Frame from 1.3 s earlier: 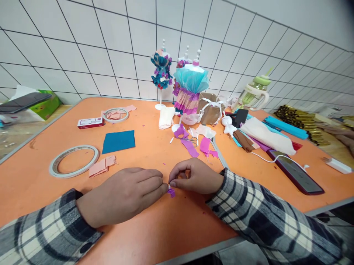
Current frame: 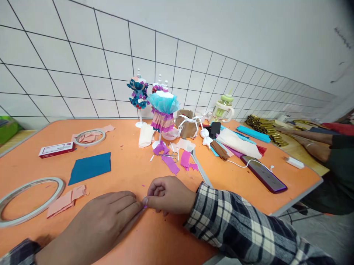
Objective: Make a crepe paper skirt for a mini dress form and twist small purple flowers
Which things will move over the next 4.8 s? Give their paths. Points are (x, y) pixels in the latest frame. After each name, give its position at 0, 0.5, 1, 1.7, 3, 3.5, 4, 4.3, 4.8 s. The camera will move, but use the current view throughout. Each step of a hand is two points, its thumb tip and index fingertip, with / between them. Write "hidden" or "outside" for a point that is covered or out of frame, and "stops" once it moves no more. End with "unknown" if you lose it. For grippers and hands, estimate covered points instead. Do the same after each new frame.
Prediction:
left hand: (140, 210)/(142, 211) (138, 213)/(138, 212) (138, 210)/(138, 208) (134, 213)/(137, 210) (135, 212)/(138, 208) (135, 214)/(138, 207) (130, 212)/(137, 206) (134, 209)/(140, 203) (131, 206)/(136, 201)
right hand: (139, 209)/(148, 202) (146, 207)/(146, 202) (148, 190)/(151, 180) (291, 181)/(288, 179) (295, 183)/(285, 181) (289, 180)/(282, 179) unknown

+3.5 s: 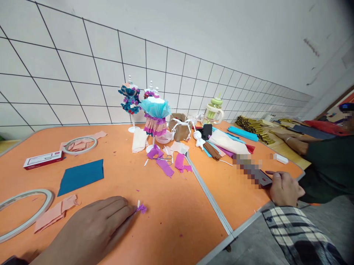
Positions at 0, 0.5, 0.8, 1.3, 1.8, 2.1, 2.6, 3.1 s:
small purple crepe paper flower with white tie: (141, 208) (140, 207) (142, 206) (138, 205) (138, 201) (138, 205) (138, 209) (135, 209)
left hand: (130, 221)/(133, 214) (125, 219)/(132, 213) (128, 215)/(135, 209) (125, 213)/(131, 208) (127, 210)/(131, 205) (130, 211)/(133, 211) (129, 213)/(129, 222) (132, 211)/(132, 222)

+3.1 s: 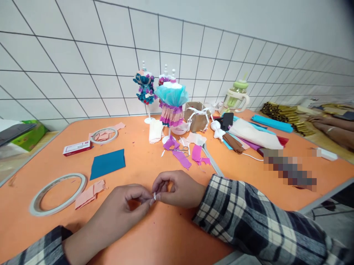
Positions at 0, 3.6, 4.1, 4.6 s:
small purple crepe paper flower with white tie: (155, 197) (156, 188) (153, 185) (157, 182)
right hand: (156, 198)/(155, 197) (144, 201)/(142, 180) (153, 189)/(148, 180) (158, 185)/(157, 184)

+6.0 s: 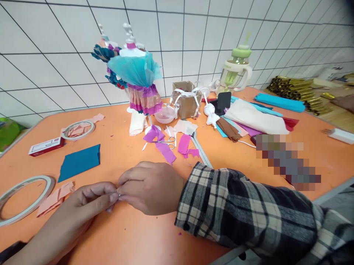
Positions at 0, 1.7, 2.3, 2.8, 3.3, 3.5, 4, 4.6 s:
small purple crepe paper flower with white tie: (119, 195) (124, 195) (126, 192) (126, 192) (127, 192) (126, 192) (117, 194) (109, 184)
right hand: (118, 195)/(120, 195) (125, 206)/(121, 192) (308, 162)/(304, 164) (292, 169)/(296, 167) unknown

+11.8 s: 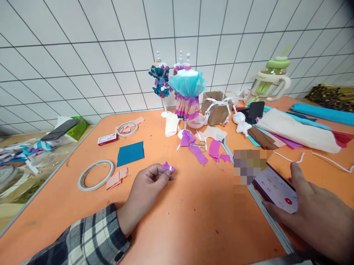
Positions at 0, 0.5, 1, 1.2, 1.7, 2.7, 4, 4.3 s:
small purple crepe paper flower with white tie: (169, 168) (165, 167) (167, 166) (167, 167) (166, 167) (167, 166) (172, 176) (171, 172)
left hand: (172, 172)/(172, 178) (168, 171)/(168, 180) (172, 174)/(172, 175) (173, 174)/(172, 175) (170, 173)/(173, 172) (170, 171)/(172, 172) (171, 181)/(173, 183) (174, 176)/(177, 178)

